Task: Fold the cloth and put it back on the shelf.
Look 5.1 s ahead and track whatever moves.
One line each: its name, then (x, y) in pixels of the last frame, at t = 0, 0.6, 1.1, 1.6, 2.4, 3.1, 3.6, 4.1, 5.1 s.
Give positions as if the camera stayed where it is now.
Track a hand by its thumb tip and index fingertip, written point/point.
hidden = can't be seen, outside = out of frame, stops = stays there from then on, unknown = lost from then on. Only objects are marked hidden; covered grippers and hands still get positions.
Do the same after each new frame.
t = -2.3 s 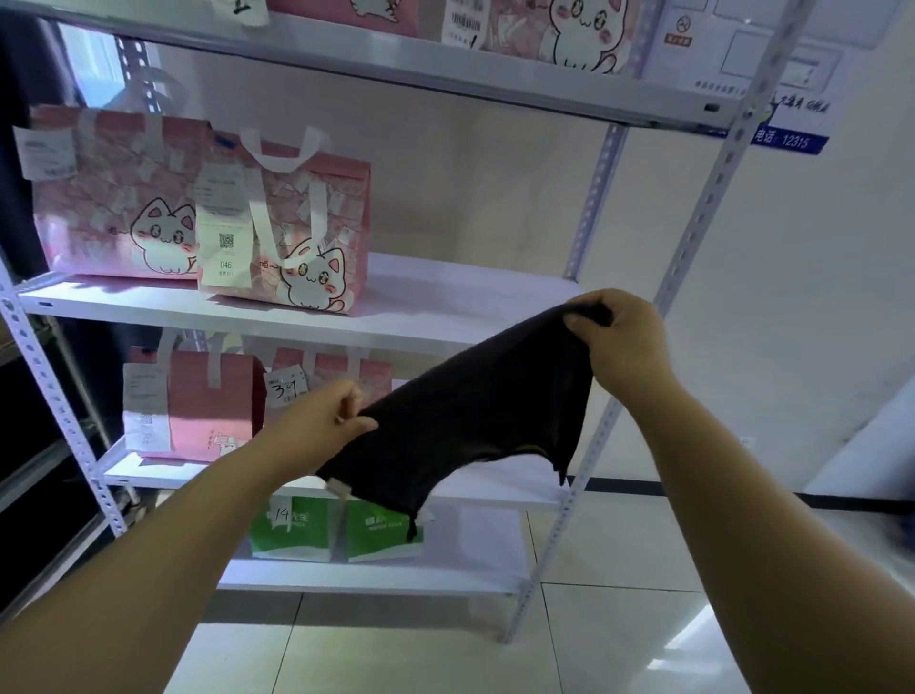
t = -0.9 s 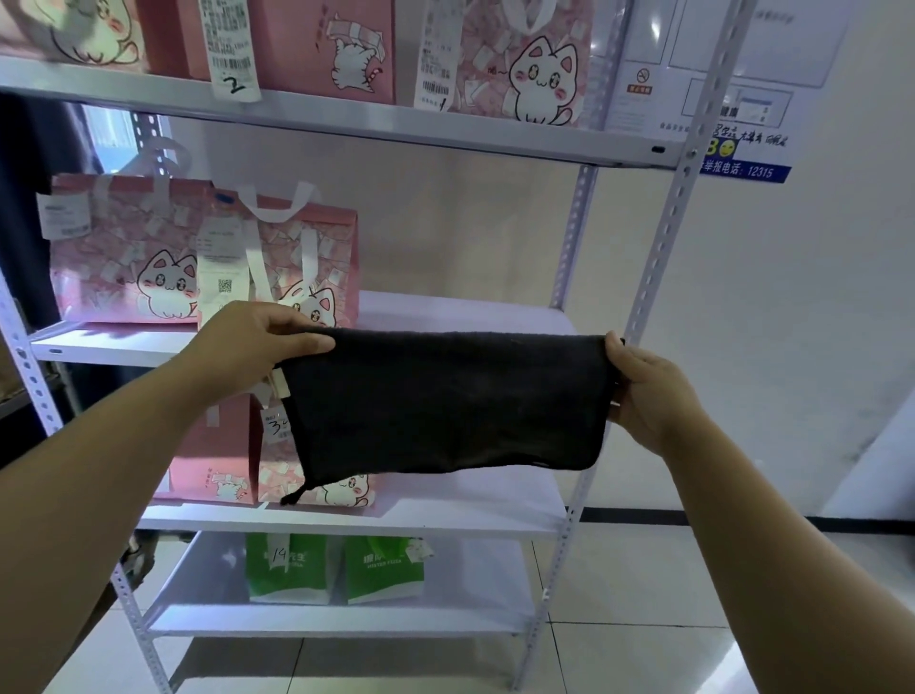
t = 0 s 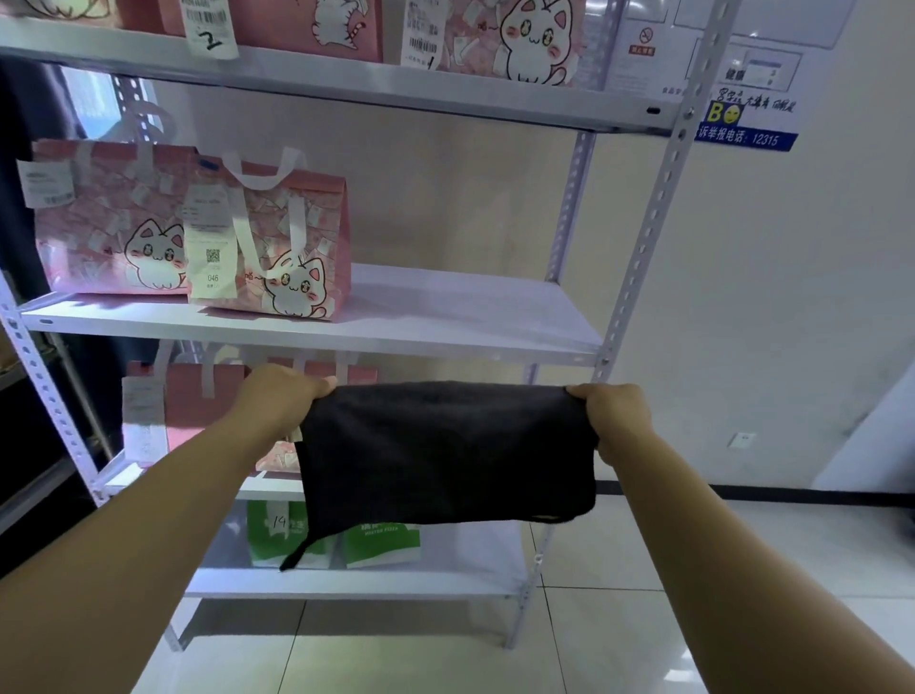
dark gray cloth: (448, 452) (429, 496) (468, 485) (492, 473) (504, 398) (538, 223) (520, 303) (522, 321) (561, 321)
left hand: (335, 376)/(318, 397) (424, 407)/(424, 417) (424, 393)/(453, 403) (429, 440)/(421, 428) (466, 342)/(468, 324) (506, 220)/(509, 210) (493, 291)/(494, 287) (503, 301)/(500, 289) (550, 319)/(548, 314)
right hand: (565, 386)/(577, 402) (442, 415)/(440, 414) (483, 408)/(462, 399) (533, 386)/(508, 382) (581, 365)/(563, 359) (577, 240)/(586, 224) (556, 305)/(556, 301) (553, 310)/(560, 297) (575, 343)/(582, 335)

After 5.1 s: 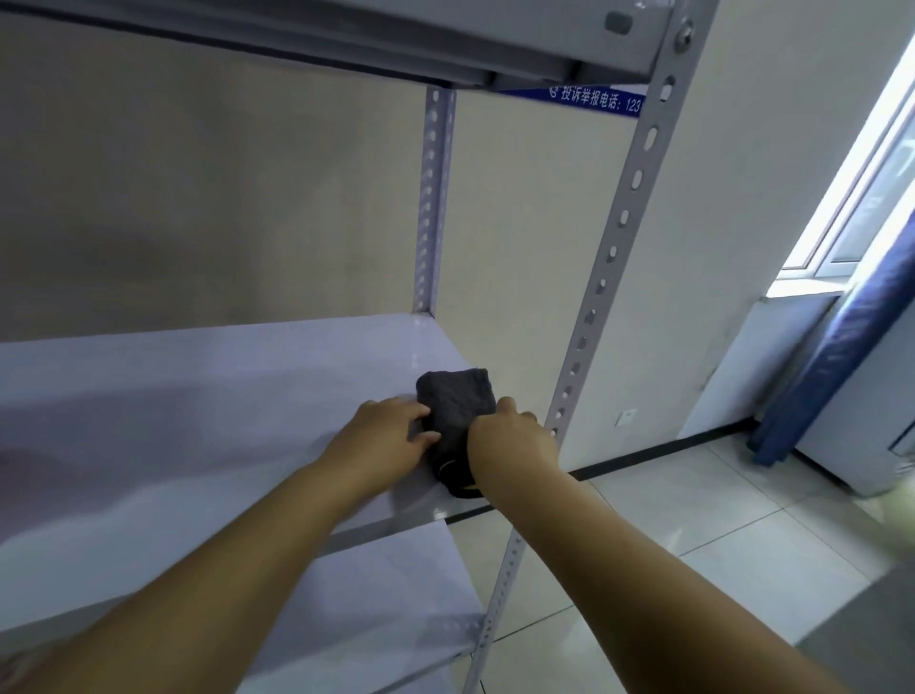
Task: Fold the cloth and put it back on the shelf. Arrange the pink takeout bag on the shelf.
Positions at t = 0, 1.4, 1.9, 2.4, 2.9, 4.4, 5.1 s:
pink cat takeout bag with receipt marked 1: hidden hidden hidden outside outside (169, 693) (179, 405)

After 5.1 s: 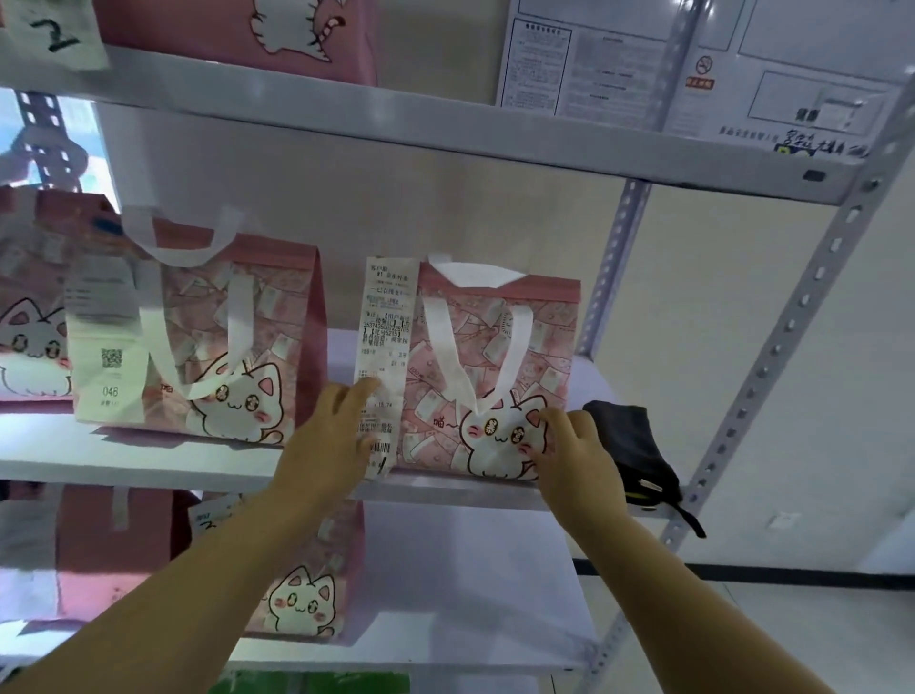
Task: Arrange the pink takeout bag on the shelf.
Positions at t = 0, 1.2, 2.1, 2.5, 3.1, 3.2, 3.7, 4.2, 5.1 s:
left hand: (373, 434)/(374, 377) outside outside outside unknown
right hand: (543, 449)/(543, 413) outside outside outside outside outside unknown

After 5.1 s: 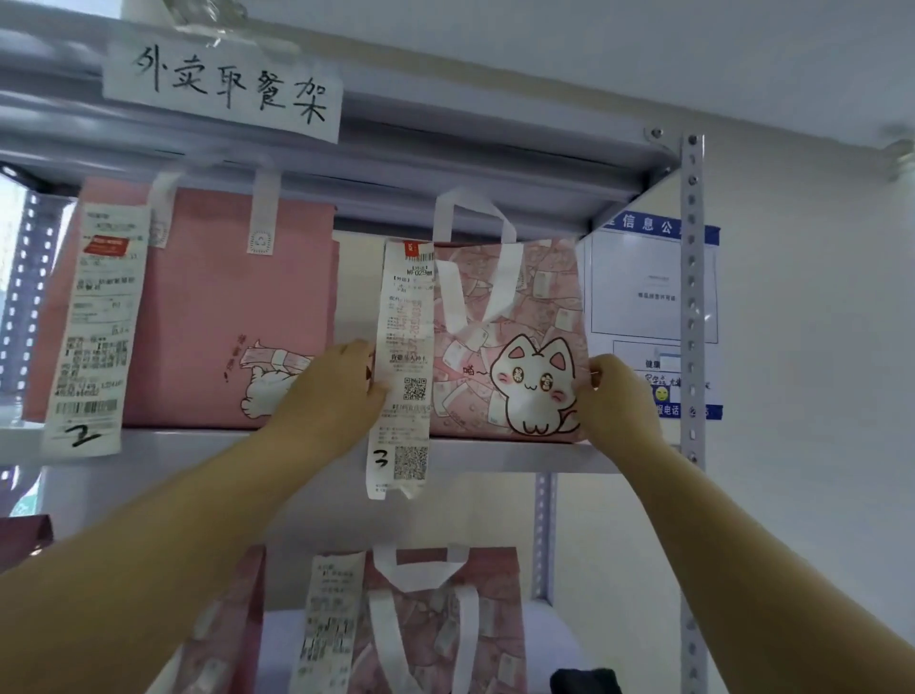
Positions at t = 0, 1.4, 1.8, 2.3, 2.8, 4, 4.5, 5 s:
pink cat takeout bag with receipt marked 1: (426, 630) (426, 630) (431, 678) outside outside outside outside outside
left hand: (387, 374)/(380, 360) outside outside outside outside outside outside outside
right hand: (583, 379)/(577, 376) outside/(529, 683) outside outside outside outside outside/(2, 323) outside

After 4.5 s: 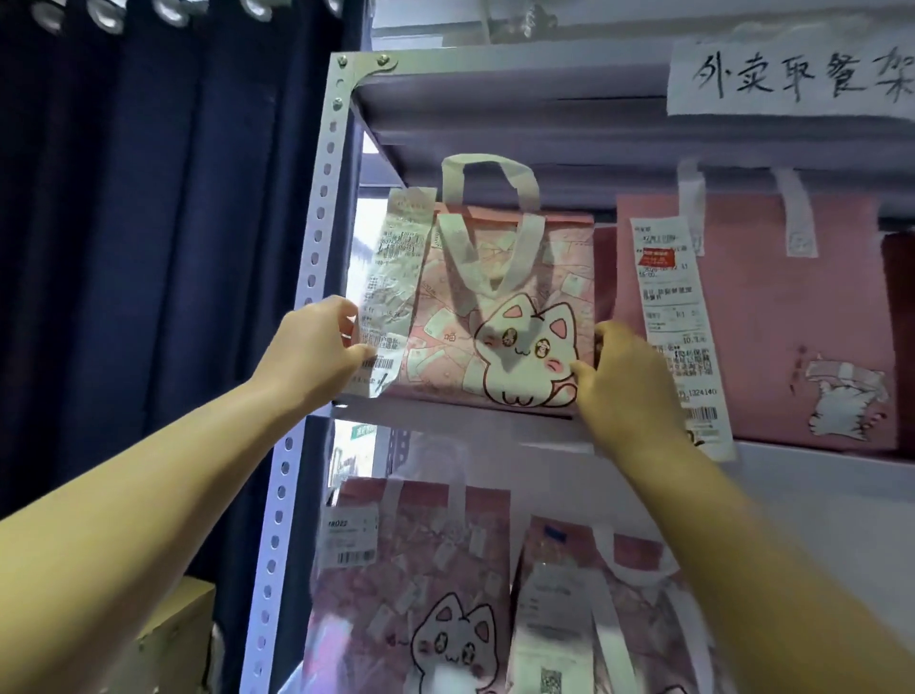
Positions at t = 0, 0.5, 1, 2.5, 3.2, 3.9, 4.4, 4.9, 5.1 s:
pink cat takeout bag with receipt marked 1: (483, 308) (475, 386) stops
pink cat takeout bag with receipt 046 and blue tape: (608, 615) (608, 615) (608, 615) (612, 646) outside outside outside stops
left hand: (378, 344)/(357, 310) (369, 342)/(349, 312) (403, 478)/(390, 469) (525, 679)/(533, 649) outside outside outside (404, 664)/(401, 656) (358, 639)/(336, 589)
right hand: (576, 357)/(589, 332) (589, 349)/(592, 332) (524, 474)/(539, 478) outside outside outside outside (546, 664)/(551, 666) (494, 641)/(512, 606)

